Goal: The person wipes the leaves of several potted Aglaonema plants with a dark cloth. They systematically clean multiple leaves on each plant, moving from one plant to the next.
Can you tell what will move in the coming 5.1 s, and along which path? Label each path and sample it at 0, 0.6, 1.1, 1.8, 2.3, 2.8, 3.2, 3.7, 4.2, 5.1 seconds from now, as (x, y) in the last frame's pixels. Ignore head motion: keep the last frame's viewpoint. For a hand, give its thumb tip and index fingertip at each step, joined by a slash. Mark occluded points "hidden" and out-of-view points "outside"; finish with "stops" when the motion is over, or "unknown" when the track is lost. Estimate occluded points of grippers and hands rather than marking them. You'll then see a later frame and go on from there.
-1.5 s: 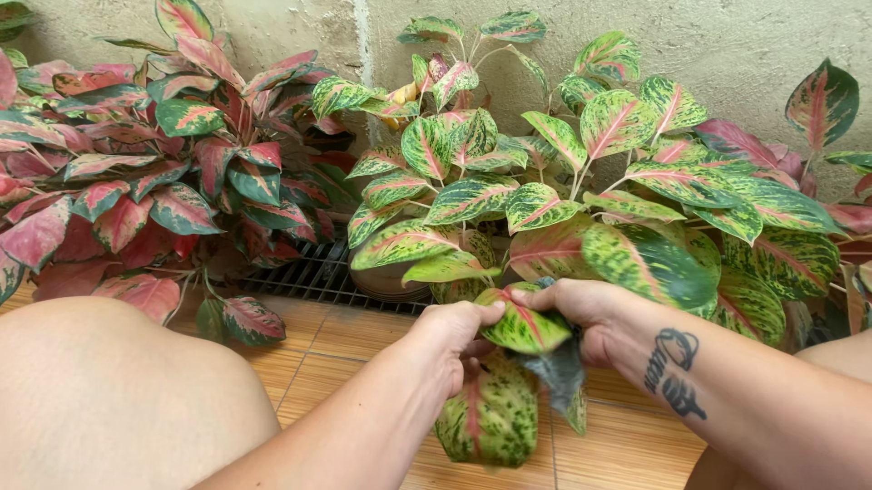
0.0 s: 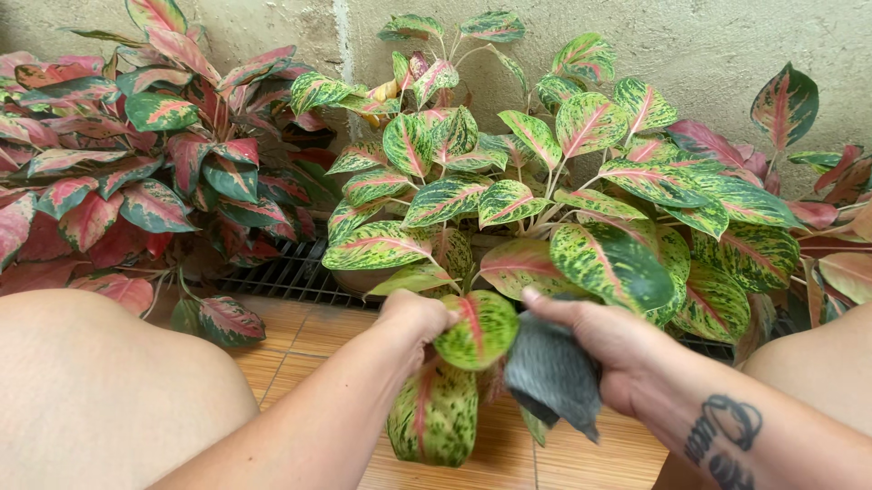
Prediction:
dark gray cloth: (552, 372) (557, 347) (555, 374) (493, 313) (505, 315) (494, 310) (495, 312) (499, 235) (476, 294) (466, 302)
left hand: (462, 311)/(445, 314) (457, 316)/(436, 308) (461, 297)/(475, 286) (444, 288)/(480, 295) (454, 289)/(487, 295) (456, 308)/(477, 295) (450, 298)/(469, 291) (447, 305)/(461, 290) (449, 304)/(469, 296) (443, 292)/(464, 285)
right hand: (530, 297)/(526, 319) (531, 283)/(522, 305) (511, 339)/(506, 344) (492, 312)/(475, 295) (509, 307)/(492, 303) (504, 282)/(512, 242) (494, 329)/(486, 289) (505, 239)/(496, 224) (467, 300)/(457, 268) (463, 300)/(454, 286)

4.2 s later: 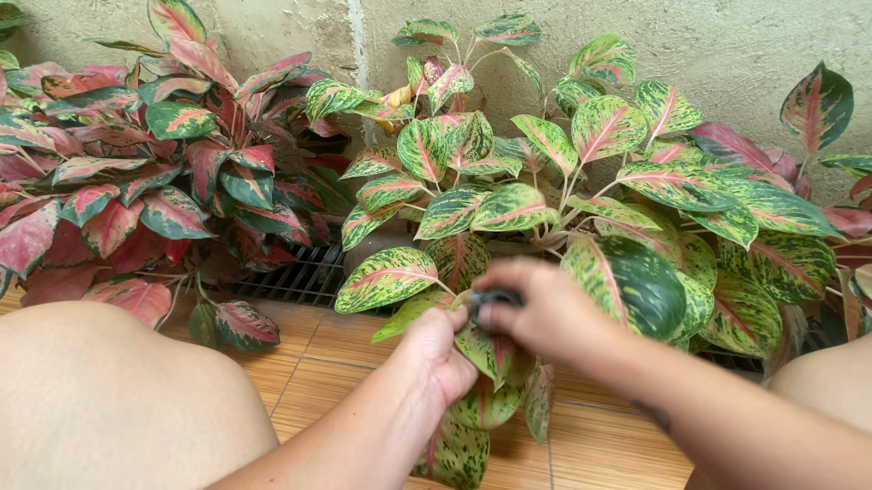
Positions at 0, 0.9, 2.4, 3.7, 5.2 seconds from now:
dark gray cloth: (490, 302) (480, 310) (483, 288) (566, 350) (501, 254)
left hand: (463, 311)/(483, 302) (457, 298)/(478, 291) (457, 301)/(491, 294) (382, 264)/(389, 252) (474, 270)/(492, 272)
right hand: (481, 309)/(471, 275) (477, 307)/(468, 293) (501, 293)/(489, 278) (509, 325)/(522, 341) (497, 270)/(488, 240)

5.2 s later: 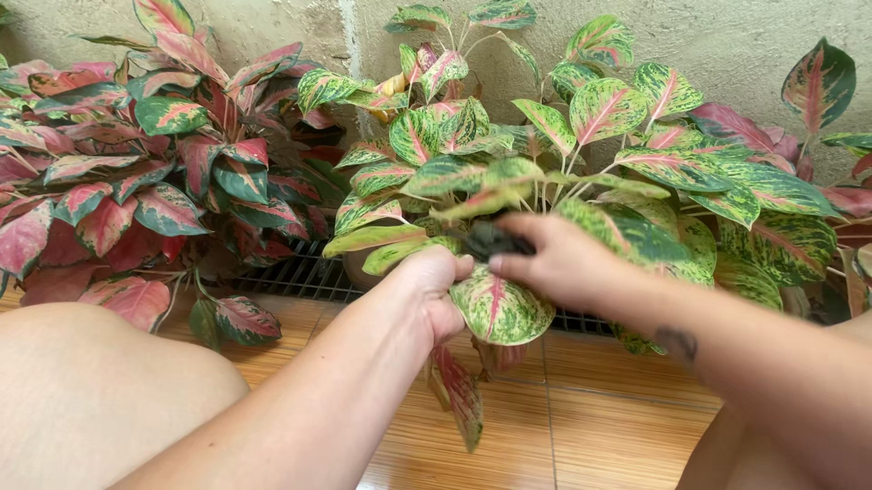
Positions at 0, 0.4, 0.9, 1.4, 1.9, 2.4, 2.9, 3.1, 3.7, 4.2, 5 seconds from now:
dark gray cloth: (496, 242) (487, 246) (477, 282) (486, 237) (478, 268) (512, 226) (510, 249) (510, 274) (598, 179) (574, 164) (596, 119)
left hand: (469, 259)/(488, 261) (463, 231)/(488, 227) (469, 242)/(482, 248) (432, 208)/(478, 221) (442, 223)/(481, 224) (451, 223)/(488, 210) (454, 240)/(485, 228) (460, 249)/(498, 242) (488, 198)/(506, 232) (542, 121)/(536, 133) (500, 130)/(522, 137)
right hand: (492, 259)/(482, 229) (495, 254)/(478, 233) (499, 292)/(471, 282) (489, 256)/(481, 221) (496, 284)/(473, 261) (528, 238)/(515, 218) (516, 264)/(510, 249) (524, 289)/(511, 267) (621, 142)/(595, 144) (596, 136)/(583, 138) (593, 109)/(604, 96)

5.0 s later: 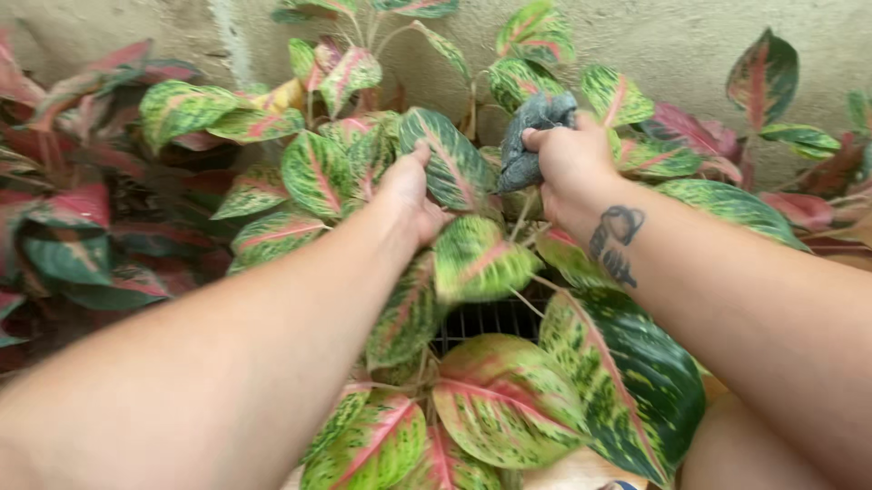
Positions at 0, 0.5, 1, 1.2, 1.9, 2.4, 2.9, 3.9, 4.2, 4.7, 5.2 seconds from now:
dark gray cloth: (531, 139) (433, 188) (420, 181) (423, 178) (412, 143) (424, 163) (458, 146) (411, 152) (391, 153) (422, 185) (396, 160)
left hand: (418, 146)/(447, 153) (380, 162)/(414, 159) (387, 159)/(428, 155) (397, 155)/(430, 158) (402, 148)/(438, 147) (381, 154)/(421, 143) (379, 144)/(409, 148) (395, 149)/(424, 135) (397, 144)/(422, 136) (393, 159)/(420, 150) (362, 117)/(413, 130)
right hand: (527, 128)/(539, 111) (457, 212)/(438, 179) (444, 211)/(416, 178) (450, 203)/(430, 170) (428, 157)/(410, 128) (455, 191)/(432, 157) (473, 166)/(466, 153) (415, 126)/(419, 101) (390, 149)/(400, 138) (427, 172)/(428, 161) (407, 178)/(401, 151)

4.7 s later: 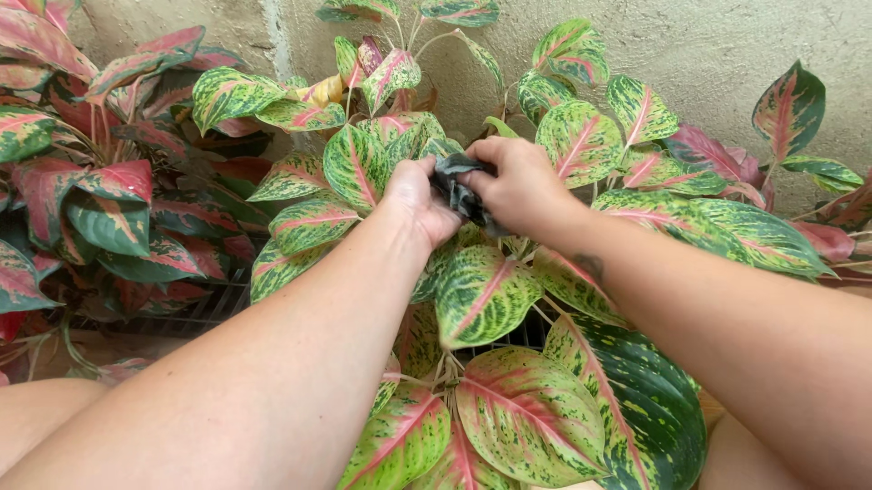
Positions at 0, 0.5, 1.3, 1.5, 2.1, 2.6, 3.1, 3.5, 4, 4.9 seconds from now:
dark gray cloth: (463, 188) (442, 161) (486, 167) (490, 146) (504, 173) (430, 240) (423, 246) (456, 89) (417, 206) (415, 217)
left hand: (434, 160)/(461, 153) (409, 117)/(457, 133) (452, 129)/(472, 137) (425, 85)/(506, 105) (398, 223)/(383, 245) (426, 238)/(445, 238) (425, 254)/(447, 244) (366, 166)/(413, 195) (374, 178)/(412, 180) (401, 203)/(425, 192)
right hand: (470, 175)/(470, 164) (452, 180)/(448, 153) (500, 187)/(505, 169) (502, 117)/(492, 110) (521, 142)/(504, 135) (452, 251)/(450, 232) (441, 253)/(431, 242) (467, 74)/(458, 69) (449, 213)/(430, 199) (454, 214)/(427, 194)

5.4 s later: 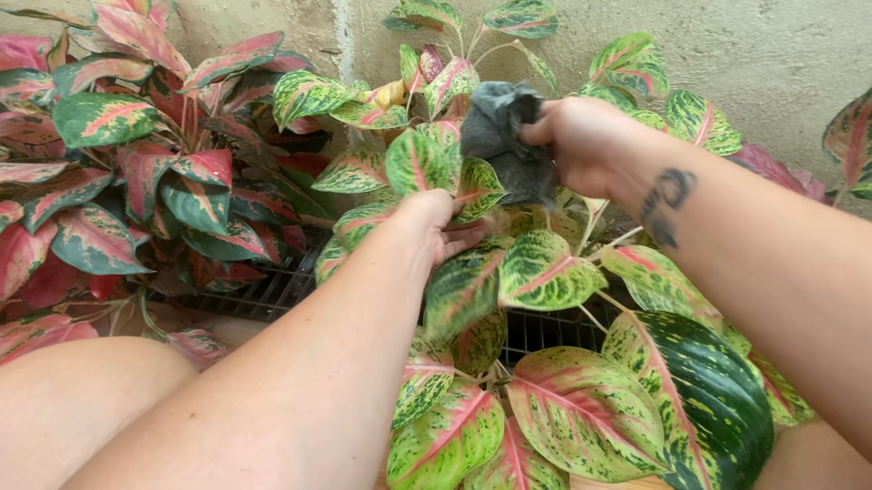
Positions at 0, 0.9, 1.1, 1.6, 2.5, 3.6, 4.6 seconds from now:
dark gray cloth: (505, 139) (499, 197) (515, 157) (445, 189) (515, 129) (456, 170) (505, 178)
left hand: (451, 201)/(465, 200) (480, 175)/(450, 188) (461, 173)/(440, 175) (427, 169)/(439, 165) (420, 153)/(413, 161) (434, 147)/(457, 147) (429, 144)/(429, 160)
right hand: (522, 123)/(511, 118) (521, 196)/(500, 185) (536, 151)/(515, 135) (474, 199)/(455, 188) (541, 143)/(526, 125) (467, 190)/(467, 170) (509, 156)/(502, 147)

